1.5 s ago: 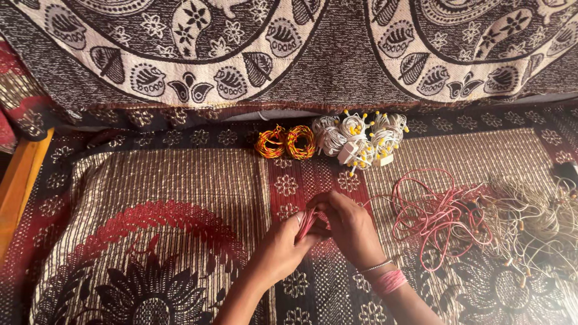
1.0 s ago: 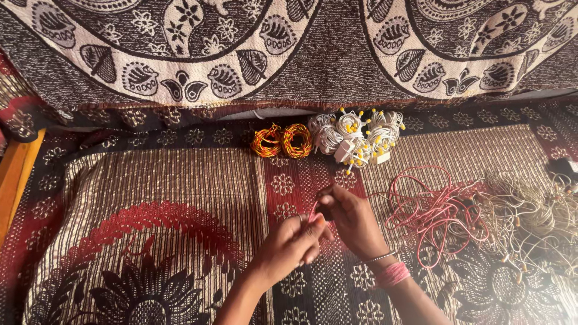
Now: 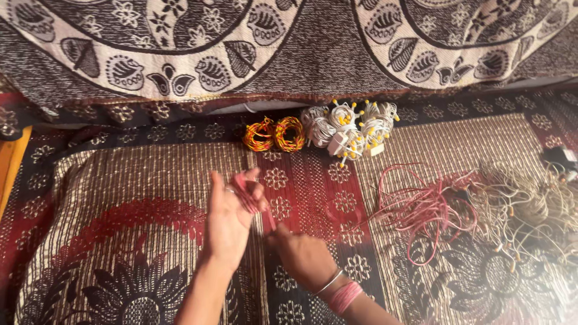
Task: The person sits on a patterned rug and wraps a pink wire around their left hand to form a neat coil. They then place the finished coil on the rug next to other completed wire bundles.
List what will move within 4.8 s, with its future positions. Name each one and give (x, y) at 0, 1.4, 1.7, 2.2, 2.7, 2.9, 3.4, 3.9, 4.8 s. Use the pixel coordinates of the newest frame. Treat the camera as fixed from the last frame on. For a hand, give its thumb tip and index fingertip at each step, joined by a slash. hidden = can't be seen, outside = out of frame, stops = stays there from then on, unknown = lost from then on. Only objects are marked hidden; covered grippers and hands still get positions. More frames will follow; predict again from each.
pink wire: (247, 192) (315, 207) (302, 202) (223, 181) (213, 186) (229, 189) (300, 215) (232, 190) (289, 217)
left hand: (211, 172)/(260, 174) (314, 211)/(314, 223) (285, 193)/(314, 216) (160, 171)/(222, 163) (174, 174)/(224, 166) (203, 172)/(240, 169) (297, 212)/(279, 210) (254, 198)/(233, 188) (302, 221)/(293, 237)
right hand: (275, 241)/(282, 236) (337, 188)/(340, 188) (327, 194)/(328, 194) (266, 247)/(265, 235) (260, 254)/(259, 239) (257, 259)/(254, 245) (300, 229)/(304, 217) (398, 173)/(415, 193) (326, 195)/(319, 181)

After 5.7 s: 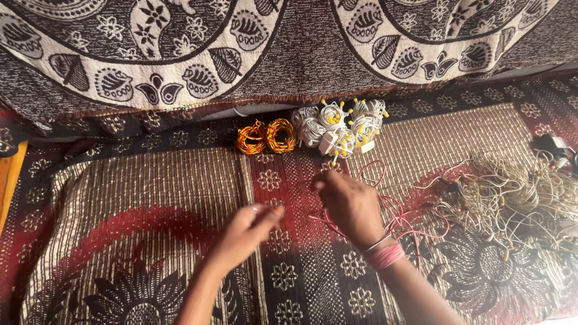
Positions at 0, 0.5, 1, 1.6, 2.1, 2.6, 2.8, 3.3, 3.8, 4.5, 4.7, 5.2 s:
pink wire: (323, 218) (301, 219) (284, 199) (260, 198) (256, 198) (228, 188) (203, 186) (163, 241) (201, 223) (142, 233) (194, 224) (253, 241)
left hand: (281, 208)/(275, 228) (303, 226)/(303, 242) (263, 189)/(287, 211) (223, 187)/(265, 172) (273, 207)/(257, 184) (259, 205)/(236, 191) (236, 193)/(212, 178) (176, 245)/(188, 241) (179, 249)/(211, 253) (100, 223)/(115, 232) (158, 216)/(176, 233) (212, 226)/(232, 240)
right hand: (316, 185)/(319, 185) (335, 183)/(329, 183) (297, 214)/(300, 203) (268, 240)/(273, 228) (277, 249)/(276, 238) (331, 227)/(330, 213) (347, 226)/(343, 208) (335, 275)/(338, 235) (317, 227)/(322, 191) (449, 171)/(473, 152) (360, 198)/(365, 171) (273, 258)/(268, 212)

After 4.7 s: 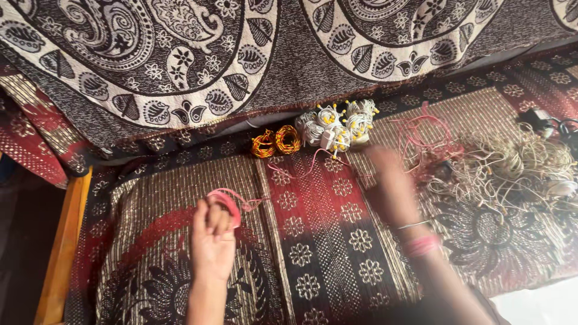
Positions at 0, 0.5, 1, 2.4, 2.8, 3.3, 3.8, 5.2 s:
pink wire: (227, 206) (271, 213) (296, 225) (267, 200) (292, 221) (301, 215) (285, 207) (294, 211)
left hand: (201, 201)/(214, 212) (239, 203)/(255, 212) (271, 212)/(282, 229) (285, 211)/(274, 209) (294, 222)/(302, 237) (293, 212)/(303, 231) (278, 204)/(283, 226) (274, 194)/(285, 220)
right hand: (354, 174)/(354, 152) (288, 227)/(280, 191) (313, 179)/(317, 163) (288, 227)/(294, 214) (291, 222)/(297, 214) (296, 212)/(313, 209) (288, 205)/(287, 184) (303, 204)/(305, 197)

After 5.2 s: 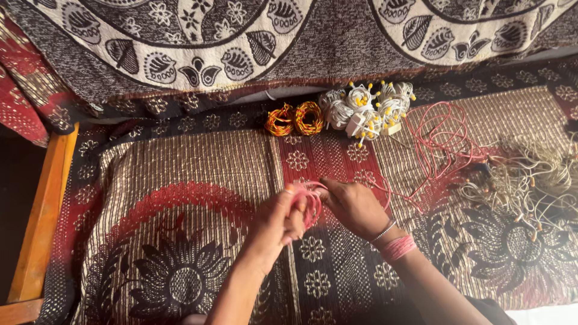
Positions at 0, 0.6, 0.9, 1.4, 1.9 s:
pink wire: (309, 202) (252, 182) (263, 182) (304, 197) (315, 205)
left hand: (291, 183)/(300, 214) (215, 171)/(251, 183) (254, 174)/(274, 183) (293, 187)/(302, 206) (309, 202)/(315, 219)
right hand: (318, 194)/(320, 186) (270, 245)/(276, 235) (269, 248)/(279, 242) (313, 202)/(318, 193) (319, 198)/(325, 187)

